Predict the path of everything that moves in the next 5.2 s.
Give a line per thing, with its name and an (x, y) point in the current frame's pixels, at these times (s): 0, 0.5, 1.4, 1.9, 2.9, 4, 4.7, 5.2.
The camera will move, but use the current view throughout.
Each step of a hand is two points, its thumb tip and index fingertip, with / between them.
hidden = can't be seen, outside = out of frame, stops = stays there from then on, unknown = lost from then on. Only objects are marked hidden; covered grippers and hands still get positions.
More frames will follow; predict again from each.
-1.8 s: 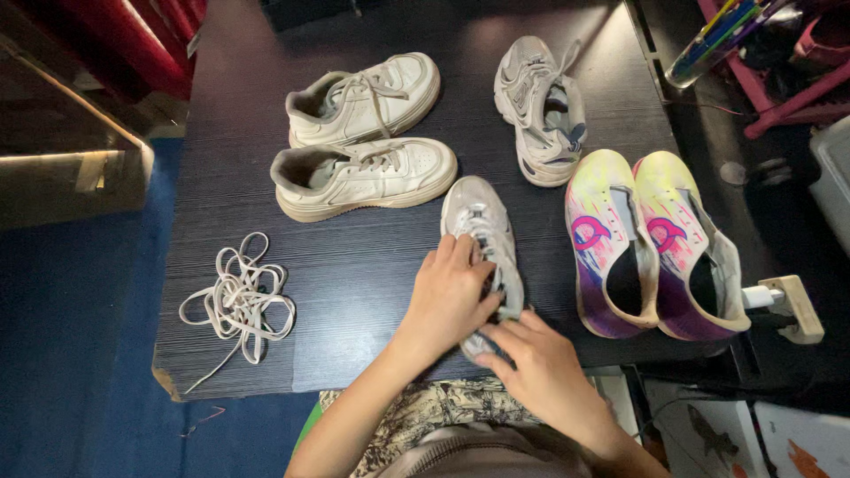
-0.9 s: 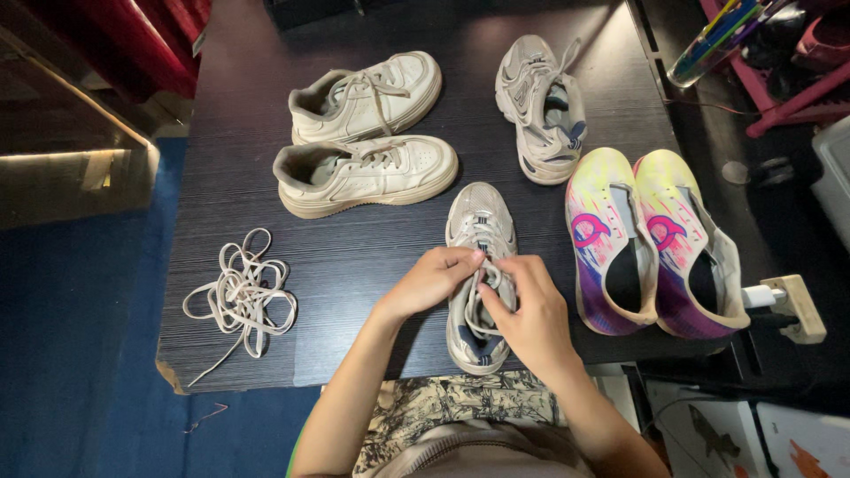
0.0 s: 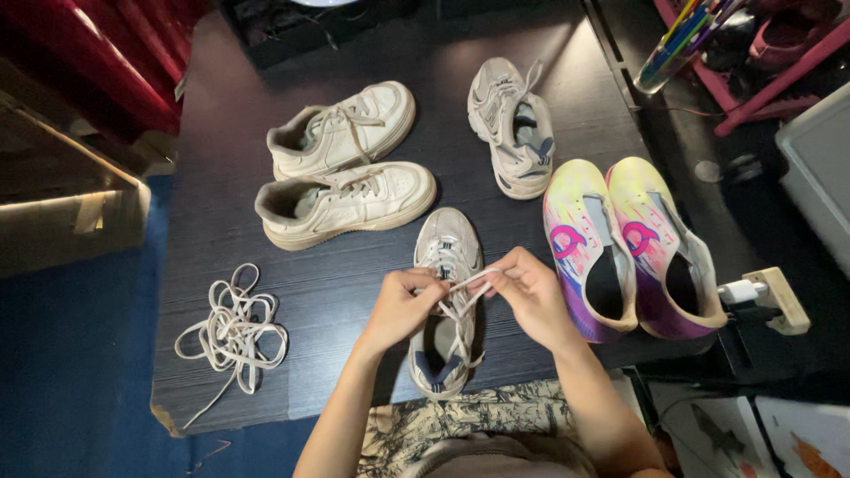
white shoelace of the running sneaker: (458, 289) (479, 268) (443, 285) (447, 280) (432, 286) (438, 294) (450, 276) (453, 280)
left hand: (444, 286)/(442, 301) (436, 289)/(440, 302) (435, 289)/(440, 298) (435, 287)/(440, 296) (385, 301)/(401, 308) (406, 305)/(403, 291) (465, 314)/(449, 299) (466, 314)/(450, 298)
right hand: (493, 272)/(491, 275) (591, 209)/(591, 206) (448, 308)/(454, 285) (461, 288)/(461, 271) (520, 250)/(510, 250) (619, 234)/(643, 213) (460, 290)/(462, 288) (463, 272)/(459, 284)

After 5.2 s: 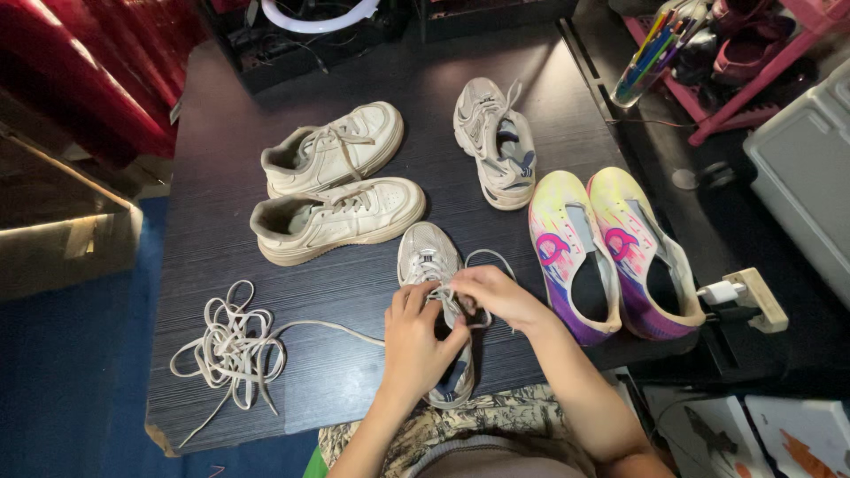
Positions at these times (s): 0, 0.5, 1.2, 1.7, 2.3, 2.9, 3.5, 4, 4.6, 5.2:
white shoelace of the running sneaker: (446, 291) (448, 289) (445, 290) (446, 282) (447, 282) (455, 279) (455, 283) (441, 292) (439, 287) (423, 286)
left hand: (459, 322)/(443, 308) (463, 320)/(443, 306) (459, 318)/(441, 313) (460, 316)/(444, 308) (457, 315)/(444, 304) (459, 315)/(444, 309) (457, 317)/(444, 306) (457, 315)/(443, 304) (429, 309)/(413, 289) (423, 329)/(416, 300)
right hand: (455, 283)/(452, 295) (463, 269)/(456, 288) (466, 263)/(475, 284) (468, 273)/(451, 262) (463, 298)/(454, 288) (507, 245)/(508, 231) (527, 232)/(526, 229) (466, 300)/(457, 290) (482, 278)/(483, 256) (430, 306)/(421, 298)

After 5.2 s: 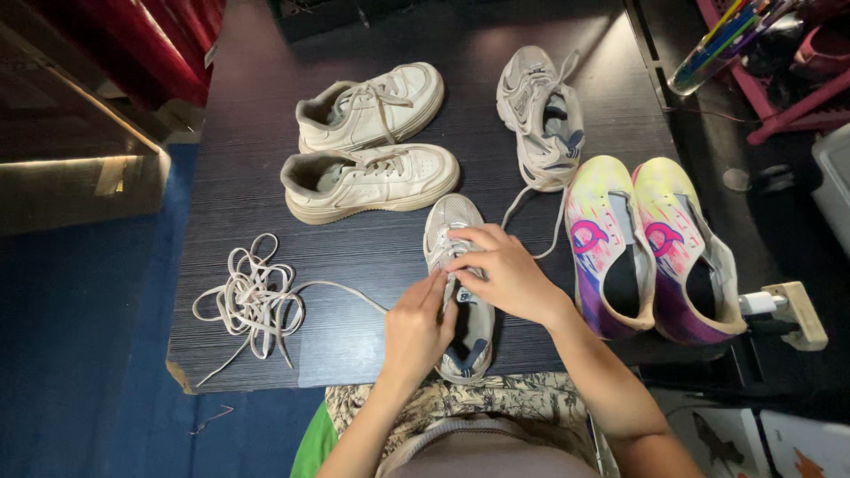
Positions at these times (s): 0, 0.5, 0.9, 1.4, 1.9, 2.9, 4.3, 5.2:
white shoelace of the running sneaker: (454, 258) (456, 252) (450, 258) (451, 257) (460, 247) (453, 244) (463, 234) (473, 234)
left hand: (450, 301)/(446, 270) (456, 300)/(457, 277) (456, 302)/(458, 278) (456, 301)/(459, 279) (456, 299)/(459, 277) (456, 297)/(459, 276) (458, 296)/(460, 273) (457, 300)/(461, 280)
right hand: (459, 278)/(451, 269) (463, 249)/(466, 244) (453, 269)/(451, 265) (462, 254)/(449, 244) (480, 220)/(477, 212) (475, 235)/(453, 216) (479, 213)/(476, 194) (513, 150)/(513, 147)

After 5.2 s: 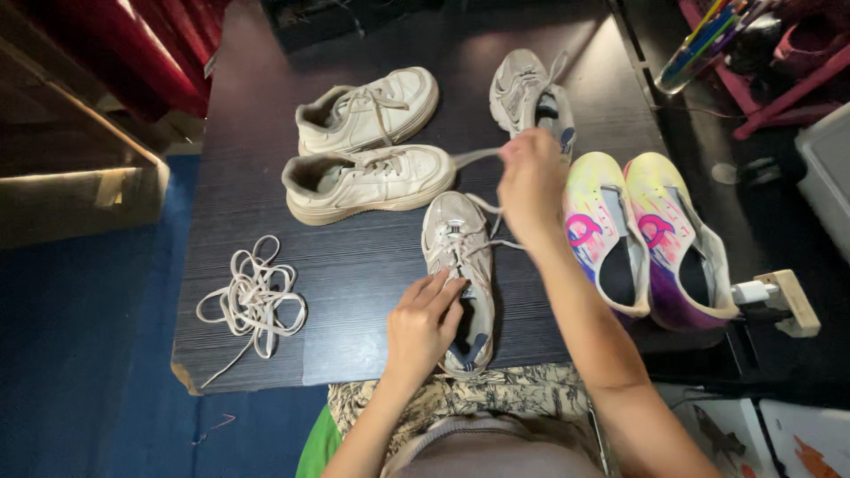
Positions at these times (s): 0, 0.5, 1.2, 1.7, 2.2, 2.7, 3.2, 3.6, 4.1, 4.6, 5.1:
white shoelace of the running sneaker: (469, 239) (461, 254) (461, 254) (461, 254) (451, 254) (453, 252) (445, 258) stops
left hand: (455, 303)/(459, 283) (453, 290)/(449, 283) (433, 288)/(427, 267) (433, 289)/(428, 269) (443, 283)/(440, 261) (438, 282)/(438, 267) stops
right hand: (505, 156)/(505, 152) (470, 273)/(466, 242) (480, 291)/(488, 236) (485, 293)/(492, 246) (456, 266)/(448, 247) (451, 273)/(433, 264) (445, 265)/(443, 261) (450, 266)/(447, 264) (447, 258)/(449, 251) stops

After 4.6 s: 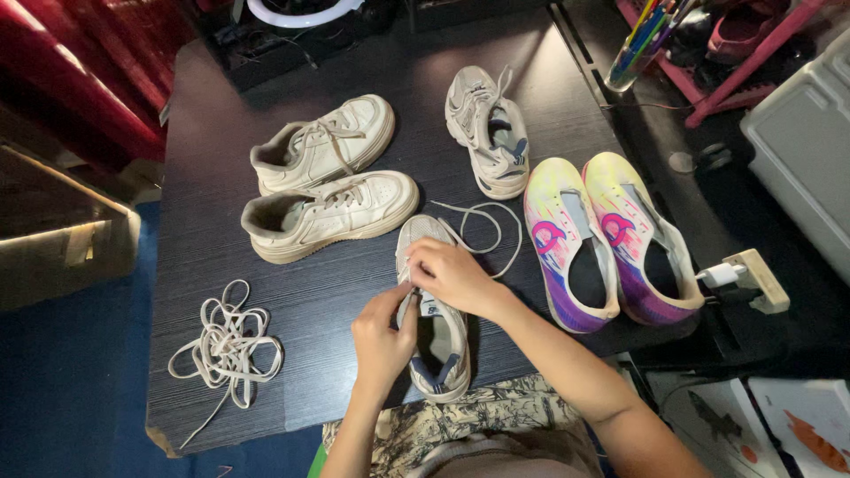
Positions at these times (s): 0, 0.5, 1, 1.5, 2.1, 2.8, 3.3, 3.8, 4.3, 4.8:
grey and white running sneaker with navy heel: (433, 307) (432, 307) (431, 307) (431, 303) (431, 305) (435, 298) (423, 301) (464, 298) (462, 293) (450, 297)
white shoelace of the running sneaker: (416, 272) (414, 273) (412, 271) (419, 264) (413, 264) (425, 261) (425, 261) (425, 261) (463, 249) (436, 256)
left hand: (412, 300)/(407, 285) (411, 300)/(408, 286) (413, 299)/(408, 287) (412, 298)/(408, 284) (413, 299)/(408, 287) (416, 294)/(414, 278) (395, 301)/(392, 280) (443, 297)/(444, 277) (437, 292)/(436, 278) (431, 291)/(431, 271)
right hand: (411, 270)/(413, 265) (415, 273)/(409, 265) (416, 281)/(407, 280) (421, 242)/(426, 238) (419, 275)/(416, 273) (437, 279)/(418, 251) outside unknown

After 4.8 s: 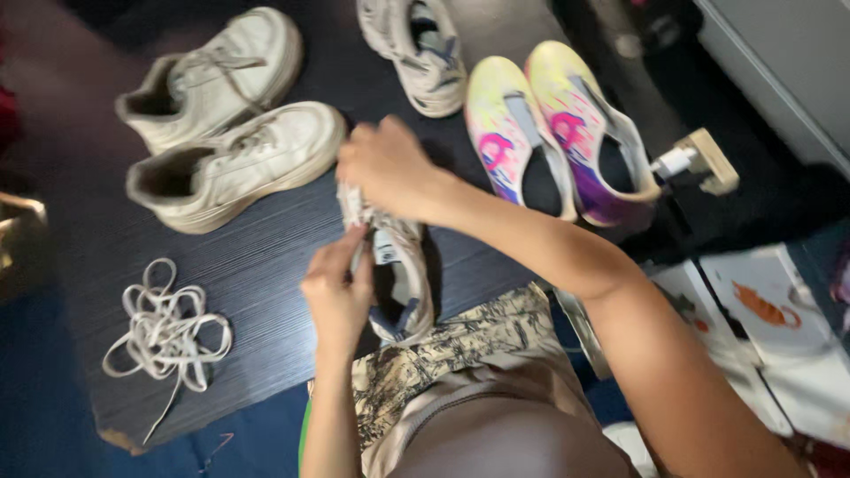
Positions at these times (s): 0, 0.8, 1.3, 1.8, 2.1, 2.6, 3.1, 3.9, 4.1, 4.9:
grey and white running sneaker with navy heel: (388, 251) (377, 255) (375, 261) (381, 262) (377, 261) stops
white shoelace of the running sneaker: (365, 206) (358, 211) (353, 210) (392, 194) (367, 210) (367, 222) (373, 220) (375, 217) (375, 217) (382, 221)
left hand: (365, 248)/(360, 226) (355, 252)/(348, 232) (357, 256)/(354, 239) (365, 265)/(364, 246) (357, 259)/(352, 240) (362, 269)/(369, 253) (385, 255)/(372, 253) stops
right hand: (360, 181)/(356, 183) (360, 222)/(349, 226) (341, 199)/(334, 200) (381, 37)/(377, 34) (341, 152)/(343, 115) (385, 235)/(372, 233) (388, 212)/(383, 213) (395, 219)/(388, 218) (394, 236)/(388, 230) (404, 232)/(402, 234)

